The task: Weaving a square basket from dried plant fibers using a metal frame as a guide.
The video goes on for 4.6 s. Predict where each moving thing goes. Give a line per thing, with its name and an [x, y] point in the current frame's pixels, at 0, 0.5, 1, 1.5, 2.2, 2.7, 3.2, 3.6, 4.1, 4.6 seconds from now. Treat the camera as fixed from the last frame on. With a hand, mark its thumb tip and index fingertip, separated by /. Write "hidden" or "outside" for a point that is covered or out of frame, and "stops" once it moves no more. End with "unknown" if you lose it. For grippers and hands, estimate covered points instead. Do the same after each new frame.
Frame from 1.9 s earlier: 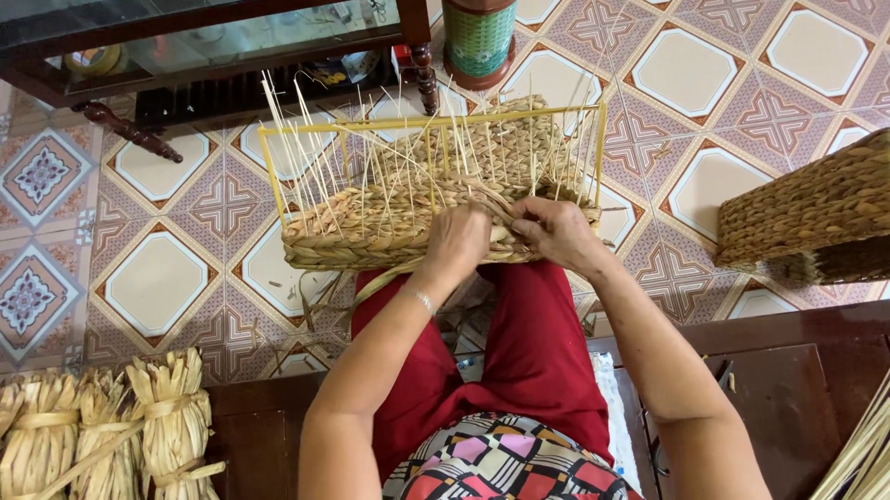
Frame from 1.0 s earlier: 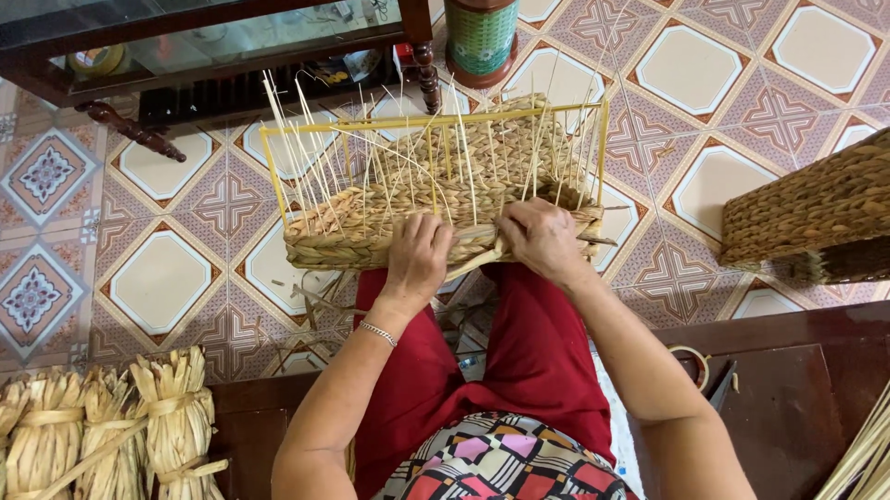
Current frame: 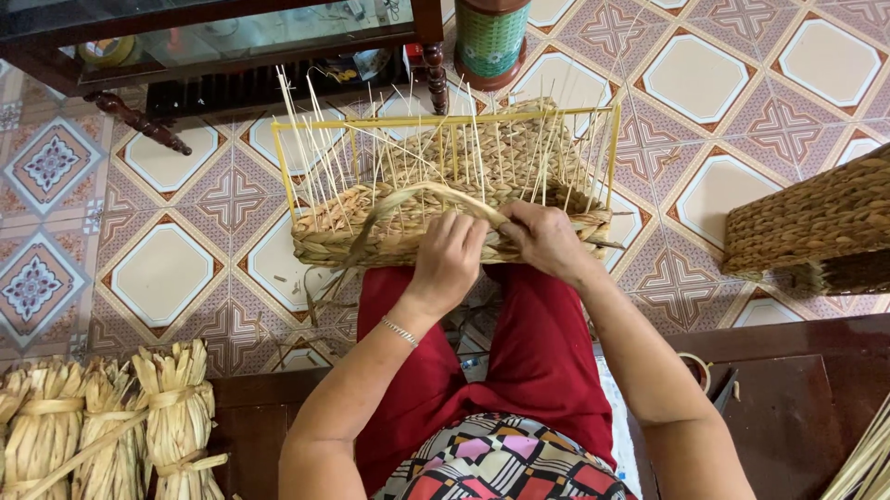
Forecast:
partly woven basket on yellow metal frame: [451, 194] [454, 196] [450, 198] [446, 196] [451, 200] [453, 199] [451, 195] [460, 192] [478, 200] [475, 199]
left hand: [482, 228]/[481, 216] [474, 228]/[483, 231] [423, 237]/[429, 232] [465, 279]/[445, 262] [455, 218]/[455, 210] [475, 251]/[471, 239] [448, 230]/[443, 228] [464, 240]/[453, 237] [486, 235]/[480, 235] [480, 233]/[473, 237]
right hand: [500, 227]/[501, 220] [500, 221]/[498, 217] [489, 224]/[495, 223] [474, 221]/[476, 215] [485, 227]/[486, 217] [477, 224]/[482, 226] [621, 209]/[629, 191] [616, 211]/[615, 198] [638, 202]/[662, 184] [507, 217]/[510, 214]

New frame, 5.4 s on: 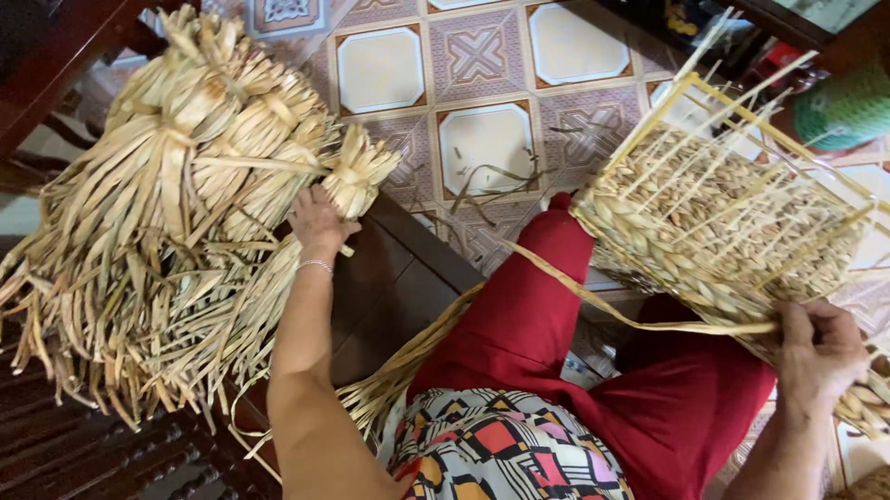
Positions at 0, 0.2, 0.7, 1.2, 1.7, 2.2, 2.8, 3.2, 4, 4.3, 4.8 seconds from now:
partly woven basket on yellow metal frame: [737, 233] [736, 213] [761, 247] [874, 298] stops
tied bundle of dried fibers: [299, 257] [292, 265] [433, 295] [546, 328] [565, 332] [573, 335] [563, 335] [564, 317] [558, 336] [587, 329] [582, 348]
single dried fiber strand: hidden hidden hidden [582, 272] [598, 266] [591, 266] [578, 260] [650, 276] [612, 280] [637, 275] [778, 213]
left hand: [357, 223]/[316, 184] [351, 227]/[312, 191] [459, 275]/[443, 227] [526, 295]/[535, 254] [537, 281]/[551, 265] [547, 295]/[535, 255] [539, 298]/[528, 248] [537, 276]/[531, 233] [503, 343]/[526, 280] [518, 340]/[526, 266] [522, 349]/[557, 291]
right hand: [791, 314]/[793, 318] [792, 300]/[796, 306] [797, 322]/[832, 324] [604, 300]/[621, 286] [627, 285]/[642, 282] [575, 327]/[577, 314] [590, 314]/[580, 312] [707, 313]/[692, 294] [626, 306]/[638, 303] [654, 306]/[677, 300] [830, 243]/[839, 225]

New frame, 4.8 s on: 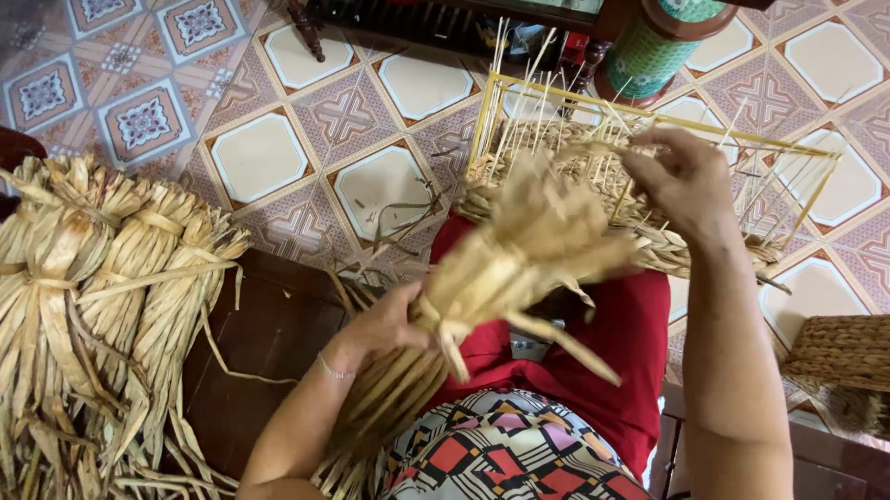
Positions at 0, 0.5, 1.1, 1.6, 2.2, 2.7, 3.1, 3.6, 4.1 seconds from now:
partly woven basket on yellow metal frame: [645, 187] [645, 187] [645, 187] [645, 187] [645, 187] [645, 187] [645, 187] [630, 184] [601, 170]
tied bundle of dried fibers: [442, 319] [449, 270] [446, 278] [437, 292] [382, 314] [348, 332] [352, 339] [345, 329] [331, 333]
single dried fiber strand: [584, 150] [497, 264] [489, 272] [522, 300] [498, 307] [529, 259] [588, 257] [593, 241] [597, 228]
left hand: [443, 346]/[456, 283] [462, 289]/[462, 241] [466, 303]/[467, 258] [461, 305]/[456, 266] [386, 331]/[391, 278] [360, 333]/[326, 296] [345, 323]/[331, 303] [327, 299]/[330, 292] [353, 325]/[352, 309]
right hand: [626, 159]/[628, 142] [513, 286]/[512, 272] [496, 269]/[508, 261] [513, 338]/[502, 334] [536, 264]/[530, 248] [567, 230]/[575, 209] [651, 238]/[659, 217] [658, 225]/[668, 225] [672, 222]/[676, 220]

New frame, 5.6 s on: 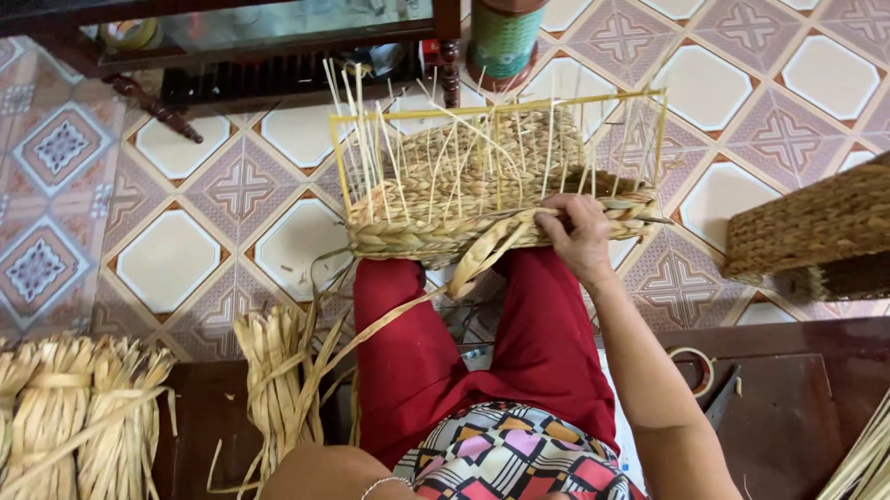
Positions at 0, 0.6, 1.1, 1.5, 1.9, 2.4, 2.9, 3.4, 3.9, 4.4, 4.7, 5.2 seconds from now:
single dried fiber strand: [489, 244] [489, 240] [480, 252] [502, 244] [417, 271] [406, 248] [409, 252] [436, 246] [437, 246] [428, 211] [431, 174] [421, 92]
right hand: [541, 217]/[548, 210] [541, 221]/[544, 205] [528, 241]/[530, 227] [512, 253]/[522, 240] [509, 232]/[515, 216] [523, 245]/[531, 242] [522, 223]/[533, 221] [506, 233]/[503, 220] [501, 237]/[502, 226] [504, 226]/[510, 222] [511, 217]/[517, 218] [500, 219]/[499, 207]

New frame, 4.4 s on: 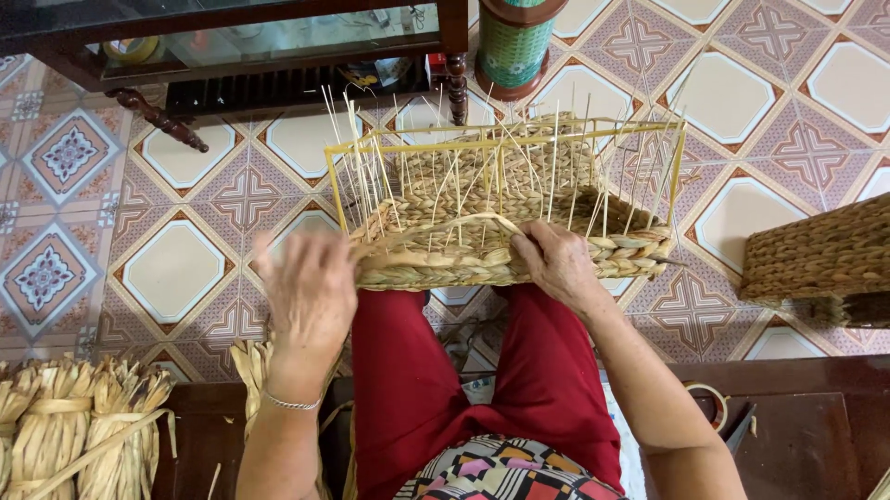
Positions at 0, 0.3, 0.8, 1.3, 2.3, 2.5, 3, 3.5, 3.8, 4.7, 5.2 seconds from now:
single dried fiber strand: [438, 229] [438, 191] [422, 109] [520, 154] [346, 257] [394, 262] hidden hidden hidden hidden hidden
left hand: [315, 248]/[325, 216] [247, 246]/[186, 198] [484, 220]/[488, 222] [470, 227]/[473, 230] [327, 248]/[346, 251] [441, 299]/[424, 281] [425, 246]/[419, 238] [481, 234]/[480, 236] [463, 226]/[475, 233] [432, 260]/[424, 255] [455, 262]/[461, 254]
right hand: [516, 239]/[522, 234] [522, 228]/[529, 229] [511, 230]/[509, 218] [505, 229]/[513, 225] [499, 226]/[517, 206] [494, 227]/[502, 228] [495, 257]/[485, 237] [504, 243]/[503, 234] [502, 237]/[502, 232] [487, 226]/[496, 222] [479, 252]/[472, 235]

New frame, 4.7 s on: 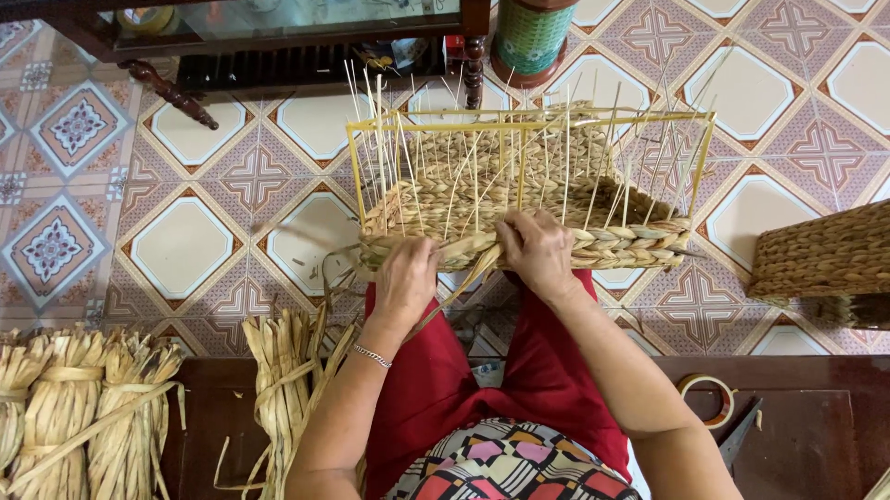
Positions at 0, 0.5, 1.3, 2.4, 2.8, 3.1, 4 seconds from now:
left hand: [441, 253]/[433, 248] [463, 256]/[470, 248] [474, 229]/[474, 238] [436, 252]/[419, 236] [421, 275]/[412, 273] [454, 250]/[456, 242] [408, 242]/[445, 247]
right hand: [498, 221]/[508, 217] [490, 247]/[484, 230] [500, 235]/[501, 230] [489, 224]/[502, 210] [483, 238]/[477, 222] [488, 236]/[491, 229] [476, 226]/[477, 215]

